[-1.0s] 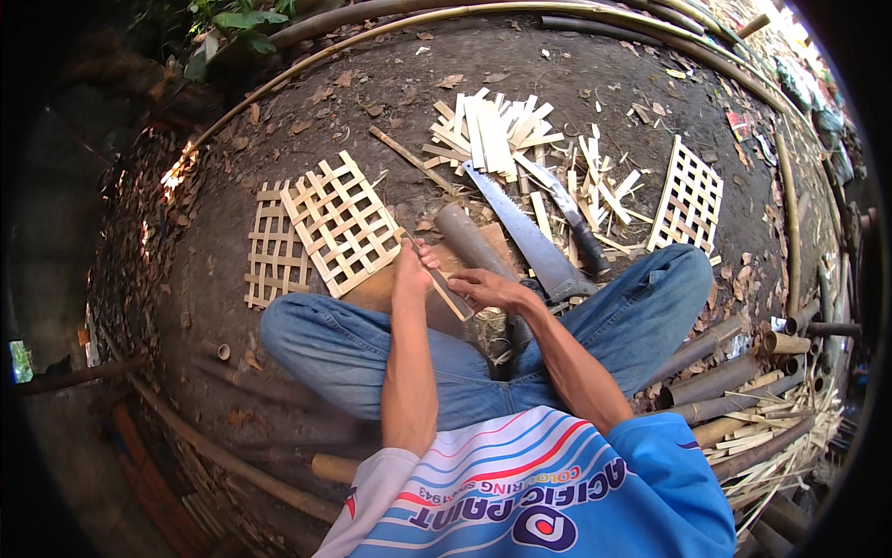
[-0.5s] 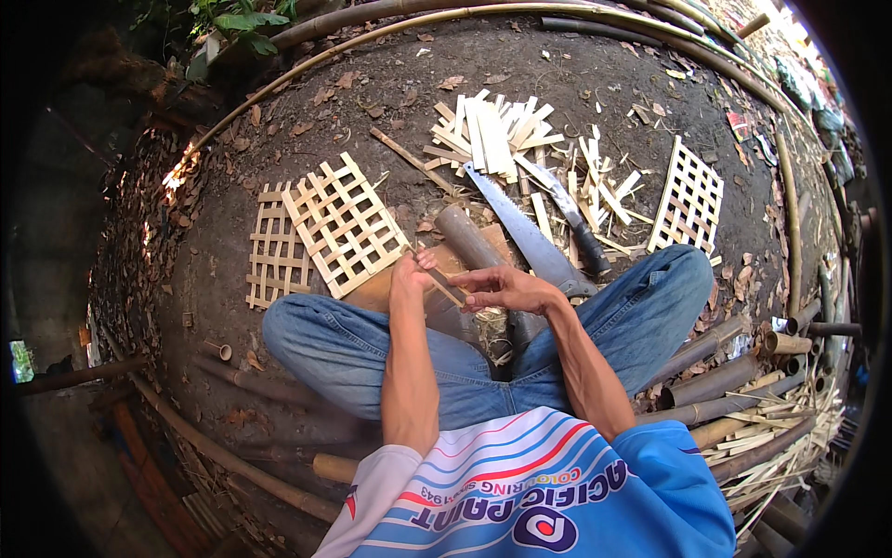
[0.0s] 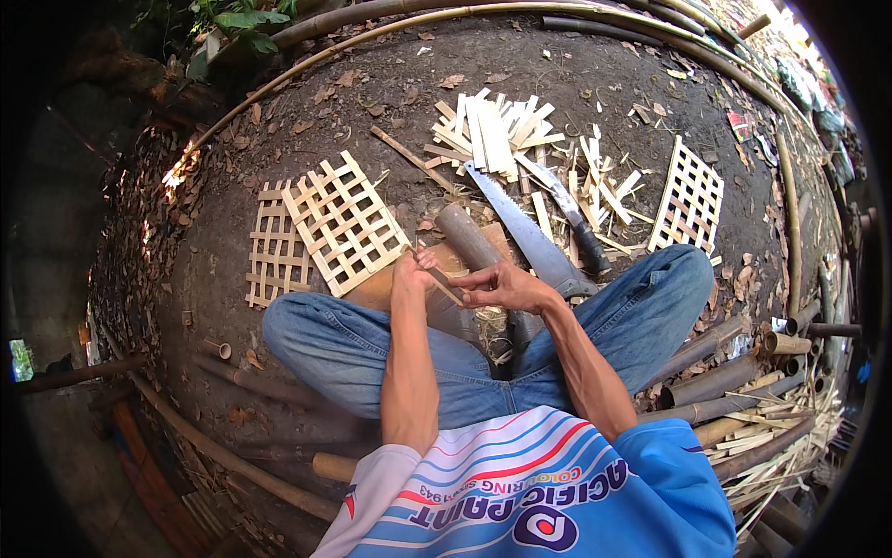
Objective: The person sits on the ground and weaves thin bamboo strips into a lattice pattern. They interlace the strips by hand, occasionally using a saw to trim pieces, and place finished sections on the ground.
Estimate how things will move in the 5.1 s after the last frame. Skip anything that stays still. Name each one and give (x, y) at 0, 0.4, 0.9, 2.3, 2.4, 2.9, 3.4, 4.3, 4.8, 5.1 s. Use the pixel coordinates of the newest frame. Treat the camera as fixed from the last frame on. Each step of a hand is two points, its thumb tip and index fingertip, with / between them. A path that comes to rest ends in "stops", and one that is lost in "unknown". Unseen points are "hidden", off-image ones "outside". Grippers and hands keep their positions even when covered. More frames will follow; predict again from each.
short flat bamboo strips: (435, 278) (436, 279) (438, 276) (456, 224) (459, 223) (432, 207) (455, 234) stops
short thick bamboo tube: (472, 247) (472, 247) (472, 247) (472, 247) (472, 247) (471, 240) (461, 228) (462, 237) stops
left hand: (406, 250)/(418, 248) (406, 250)/(418, 249) (402, 243)/(420, 243) (468, 225)/(465, 235) (470, 227)/(466, 238) (442, 214)/(433, 220) (455, 244)/(443, 244) (456, 243)/(446, 245) (447, 232)/(444, 245) (448, 229)/(444, 241)
right hand: (466, 300)/(452, 282) (465, 300)/(452, 284) (473, 310)/(453, 291) (461, 277)/(451, 277) (460, 279)/(453, 276) (479, 276)/(492, 253) (480, 277)/(489, 239) (548, 285)/(561, 280) (545, 305)/(551, 290) (550, 291)/(554, 281)

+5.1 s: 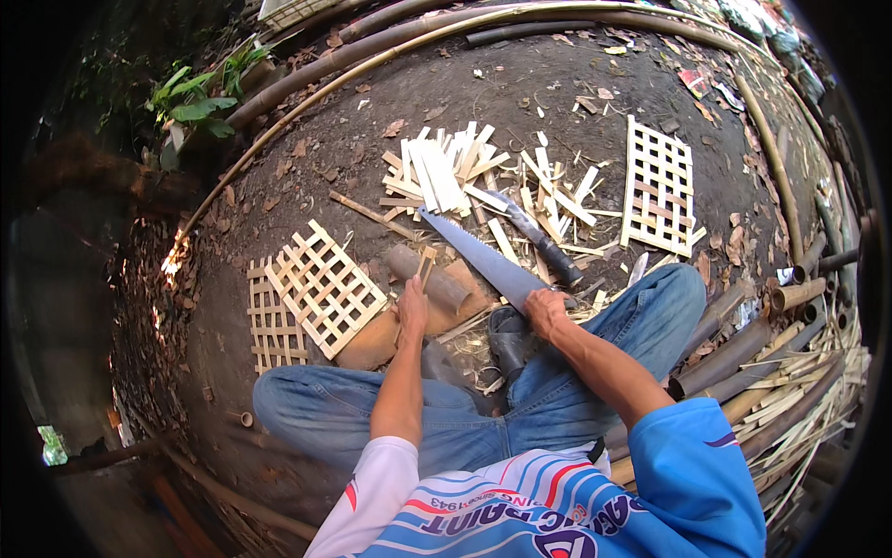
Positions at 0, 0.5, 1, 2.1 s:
hand saw with steel blade: (495, 268) (491, 263) (495, 261) (463, 246)
left hand: (415, 277)/(417, 288) (416, 278)/(418, 286) (419, 280)/(422, 289) (415, 292)/(396, 268)
right hand: (532, 310)/(534, 299) (534, 308)/(537, 298) (536, 306)/(541, 299) (478, 245)/(474, 251)

